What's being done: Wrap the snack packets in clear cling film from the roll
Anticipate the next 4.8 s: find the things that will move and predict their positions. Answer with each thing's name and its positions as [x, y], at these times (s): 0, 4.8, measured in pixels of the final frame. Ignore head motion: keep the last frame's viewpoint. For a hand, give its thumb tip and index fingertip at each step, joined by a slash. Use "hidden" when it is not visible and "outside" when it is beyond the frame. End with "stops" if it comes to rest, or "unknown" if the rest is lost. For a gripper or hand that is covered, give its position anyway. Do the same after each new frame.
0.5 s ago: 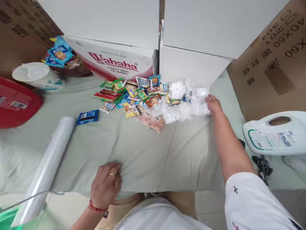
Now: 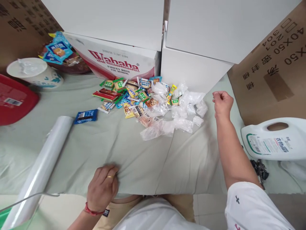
pink translucent plastic bowl: [72, 65] [132, 82]
bunch of assorted snack packets: [60, 51] [121, 82]
left hand: [113, 173]/[121, 170] [109, 90]/[109, 99]
right hand: [214, 92]/[212, 94] [200, 161]/[199, 158]

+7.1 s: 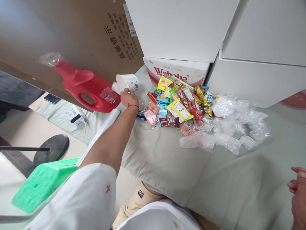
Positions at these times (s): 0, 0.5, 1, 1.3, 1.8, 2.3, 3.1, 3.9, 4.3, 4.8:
white paper cup with teal print: [127, 84] [188, 148] [189, 153] [189, 153] [240, 123] [288, 158] [272, 180] [285, 154] outside outside
clear cling film sheet: hidden [141, 174] [141, 174] [143, 179] [139, 192] [130, 199] [162, 208] [159, 194] [157, 197] [157, 184]
left hand: [132, 91]/[133, 92] [171, 151]/[176, 149] [126, 159]/[124, 153] [144, 166]/[145, 153] [149, 172]/[149, 167] [151, 173]/[151, 166] [160, 172]/[164, 170] [156, 163]/[154, 165] [153, 163]/[153, 167] [152, 162]/[151, 163]

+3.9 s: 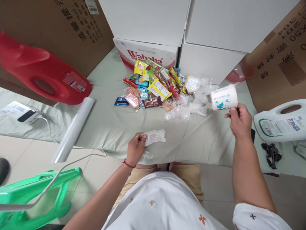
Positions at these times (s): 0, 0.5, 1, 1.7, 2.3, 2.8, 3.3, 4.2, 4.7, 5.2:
white paper cup with teal print: [224, 98] [231, 83] [260, 88] [235, 72] stops
clear cling film sheet: [154, 137] [154, 138] [151, 132] [158, 138] [178, 149] [169, 143] [162, 147] [171, 147] [175, 144] [159, 153]
left hand: [146, 136]/[145, 139] [144, 136]/[143, 140] [142, 136]/[141, 139] [149, 141]/[145, 143] [167, 146]/[164, 148] [156, 141]/[152, 144] [156, 139]/[151, 139] [172, 158]/[166, 150] [172, 158]/[165, 150] [154, 141]/[154, 146]
right hand: [229, 108]/[228, 106] [219, 94]/[225, 90] [257, 101]/[261, 103] [258, 79]/[252, 80] [189, 145]/[190, 146] [192, 149]/[189, 147] [180, 147]/[177, 138] [179, 141]/[179, 141] [180, 140]/[181, 140] [178, 142]/[179, 139]

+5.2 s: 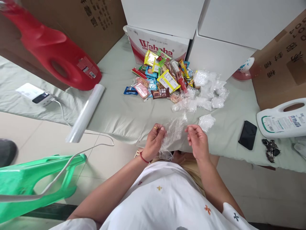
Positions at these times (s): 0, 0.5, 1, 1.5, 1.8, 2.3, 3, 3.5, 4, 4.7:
clear cling film sheet: [174, 133] [168, 130] [175, 130] [168, 134] [174, 132] [172, 137] [168, 131] [174, 135] [171, 131] [171, 131]
crumpled wad of cling film: [207, 122] [207, 122] [207, 122] [207, 122] [207, 122] [207, 122] [207, 122] [203, 123] [223, 126] [223, 126]
bunch of crumpled cling film pieces: [204, 93] [204, 93] [204, 93] [204, 93] [204, 93] [204, 93] [204, 93] [204, 93] [213, 92] [217, 88]
left hand: [165, 126]/[163, 132] [146, 120]/[144, 128] [158, 130]/[156, 137] [148, 123]/[144, 120] [162, 123]/[156, 133] [160, 133]/[157, 143] [160, 143]/[166, 138] [159, 132]/[161, 125] [158, 125]/[160, 119] [160, 121]/[163, 115]
right hand: [187, 128]/[187, 128] [195, 130]/[195, 130] [158, 132]/[160, 132] [169, 138]/[167, 140] [183, 138]/[181, 139] [179, 138]/[182, 132] [180, 127]/[180, 130] [202, 119]/[200, 121] [200, 108]/[198, 106] [171, 87]/[175, 85]

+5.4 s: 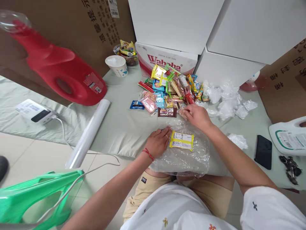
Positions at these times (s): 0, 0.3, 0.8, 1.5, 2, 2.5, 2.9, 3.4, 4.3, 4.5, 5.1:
clear cling film sheet: [184, 151] [184, 151] [184, 151] [184, 151] [184, 151] [180, 146] [180, 148] [180, 153] [180, 150] [176, 150] [172, 149]
yellow and white snack packet: [182, 141] [182, 141] [182, 141] [182, 141] [182, 141] [182, 141] [182, 141] [181, 145] stops
yellow and white snack packet: [158, 73] [157, 71] [167, 97] [184, 138] [178, 141] [184, 141] [184, 141] [182, 142] stops
left hand: [170, 138]/[172, 130] [169, 139]/[172, 131] [169, 138]/[172, 130] [169, 138]/[172, 129] [169, 137]/[172, 129] [164, 127]/[164, 120] [173, 129]/[177, 124] [169, 155]/[177, 150] [167, 153]/[176, 150] [157, 159]/[169, 146] [144, 135]/[144, 134]
right hand: [182, 112]/[182, 113] [154, 82]/[154, 80] [170, 68]/[171, 72] [185, 143]/[188, 129] [176, 155]/[177, 135] [187, 127]/[182, 117] [187, 133]/[187, 133] [193, 156]/[185, 153] [192, 140]/[190, 141] [190, 139]/[190, 141] [190, 139]/[191, 142]

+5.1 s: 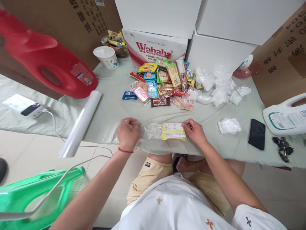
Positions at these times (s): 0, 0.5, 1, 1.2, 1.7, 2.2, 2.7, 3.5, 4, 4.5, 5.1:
clear cling film sheet: [165, 134] [176, 132] [180, 133] [179, 133] [178, 133] [173, 132] [165, 134] [166, 140] [171, 138] [176, 129] [177, 130]
yellow and white snack packet: [173, 132] [180, 131] [183, 132] [182, 132] [182, 133] [179, 134] [167, 136] [170, 138] [178, 131] stops
yellow and white snack packet: [174, 128] [180, 128] [181, 128] [181, 129] [181, 129] [181, 129] [171, 130] [172, 130] [177, 126] stops
left hand: [136, 122]/[136, 122] [176, 133]/[181, 126] [175, 133]/[181, 127] [175, 133]/[181, 127] [175, 133]/[180, 127] [176, 133]/[181, 128] [156, 123]/[156, 119] [169, 131]/[160, 130] [175, 128]/[171, 118] [173, 133]/[178, 126] [174, 134]/[175, 123]
right hand: [183, 124]/[184, 127] [198, 125]/[198, 127] [195, 125]/[193, 125] [208, 126]/[206, 126] [192, 127]/[193, 127] [188, 124]/[190, 127] [170, 136]/[169, 126] [171, 137]/[168, 128] [178, 142]/[171, 133] [182, 145]/[173, 135] [180, 138]/[182, 126]

